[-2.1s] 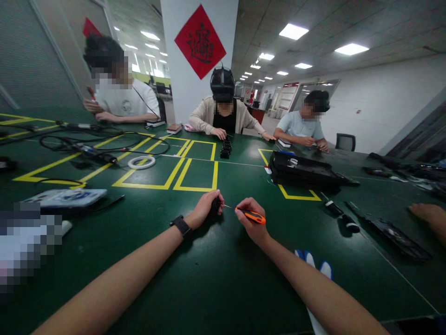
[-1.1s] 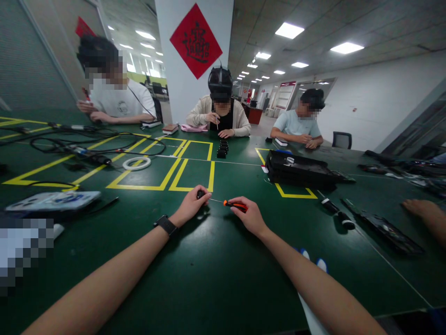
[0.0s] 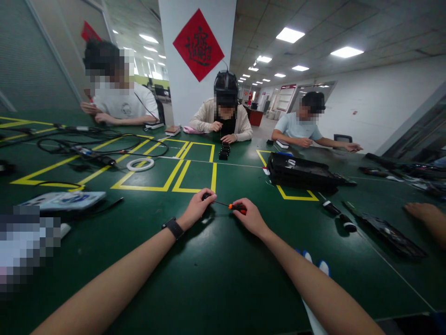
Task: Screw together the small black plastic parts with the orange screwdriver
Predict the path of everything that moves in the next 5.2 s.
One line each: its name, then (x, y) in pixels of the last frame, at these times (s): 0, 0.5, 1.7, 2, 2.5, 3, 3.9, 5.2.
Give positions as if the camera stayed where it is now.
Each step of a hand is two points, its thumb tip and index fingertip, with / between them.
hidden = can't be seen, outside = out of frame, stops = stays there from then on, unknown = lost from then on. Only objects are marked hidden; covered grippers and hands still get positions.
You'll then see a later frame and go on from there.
right hand: (236, 210)/(234, 207) (234, 212)/(234, 204) (240, 206)/(235, 200) stops

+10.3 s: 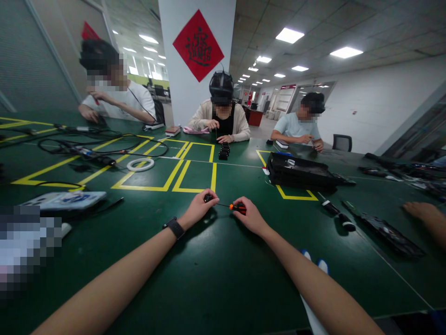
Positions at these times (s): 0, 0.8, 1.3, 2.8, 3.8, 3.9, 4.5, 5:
left hand: (218, 199)/(217, 199) (217, 197)/(216, 198) (213, 191)/(216, 197) (208, 188)/(213, 195) stops
right hand: (234, 211)/(234, 204) (236, 208)/(232, 208) (236, 207)/(233, 207) (234, 211)/(232, 205) (232, 216)/(230, 212) (231, 217)/(229, 213) (234, 214)/(233, 209) (235, 212)/(235, 207)

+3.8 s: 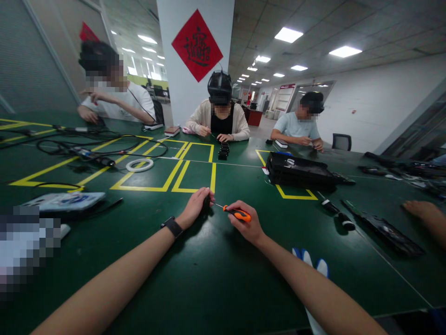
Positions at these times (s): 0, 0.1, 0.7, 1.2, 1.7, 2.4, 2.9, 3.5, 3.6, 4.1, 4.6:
right hand: (231, 216)/(229, 212) (230, 217)/(228, 213) (233, 214)/(232, 209) (235, 211)/(234, 207) (235, 211)/(233, 205) (236, 205)/(232, 208) (237, 206)/(231, 207) (235, 210)/(233, 206) stops

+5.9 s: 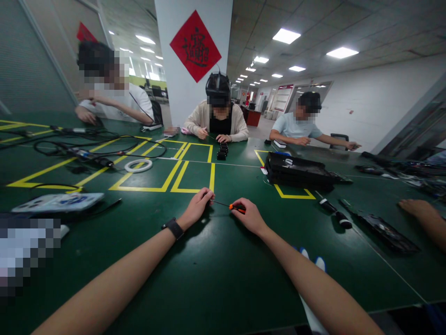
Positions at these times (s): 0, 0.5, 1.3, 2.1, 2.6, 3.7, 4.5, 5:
orange and black screwdriver: (233, 207) (231, 206) (232, 208) (236, 211) (219, 197) stops
small black plastic assembly: (208, 203) (208, 203) (206, 202) (213, 205) (214, 204) (237, 189) (325, 210) (326, 207)
left hand: (212, 192)/(214, 197) (213, 192)/(214, 197) (211, 192)/(212, 197) (222, 214)/(219, 209) (209, 187)/(217, 184) (218, 196)/(219, 198) (207, 196)/(207, 197) (205, 196)/(205, 196)
right hand: (234, 210)/(233, 207) (234, 209)/(232, 208) (233, 210)/(232, 208) (234, 213)/(237, 211) (219, 223)/(219, 204) (244, 196)/(242, 186) (324, 214)/(326, 209) (327, 211)/(329, 206)

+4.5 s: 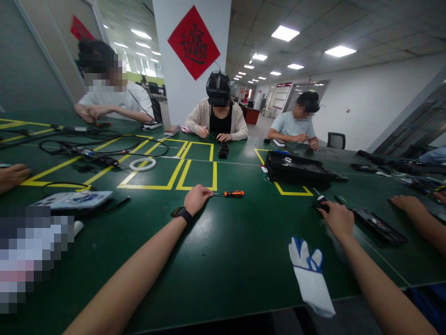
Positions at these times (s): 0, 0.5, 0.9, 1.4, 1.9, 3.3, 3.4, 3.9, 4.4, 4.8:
small black plastic assembly: (323, 206) (323, 203) (325, 205) (325, 205) (325, 205) (322, 202) (323, 203) (322, 200) (304, 203) (260, 189)
bunch of black plastic parts with white labels: (333, 210) (333, 210) (333, 210) (333, 210) (333, 210) (327, 207) (327, 208) (327, 206) (308, 207) (265, 193)
left hand: (213, 194)/(212, 194) (211, 193)/(210, 193) (210, 192)/(209, 194) (210, 192)/(208, 194) (210, 192)/(208, 194) (210, 192)/(208, 194) (210, 192)/(208, 194) (210, 192)/(209, 193) (214, 196)/(214, 197) (217, 208)/(219, 210)
right hand: (321, 209)/(323, 205) (324, 206)/(326, 202) (233, 210)/(231, 206) (212, 205)/(214, 206) (274, 191)/(270, 191) (326, 202)/(325, 198) (330, 202)/(329, 198) (321, 199)/(327, 193) (306, 207)/(303, 197) (263, 193)/(259, 184)

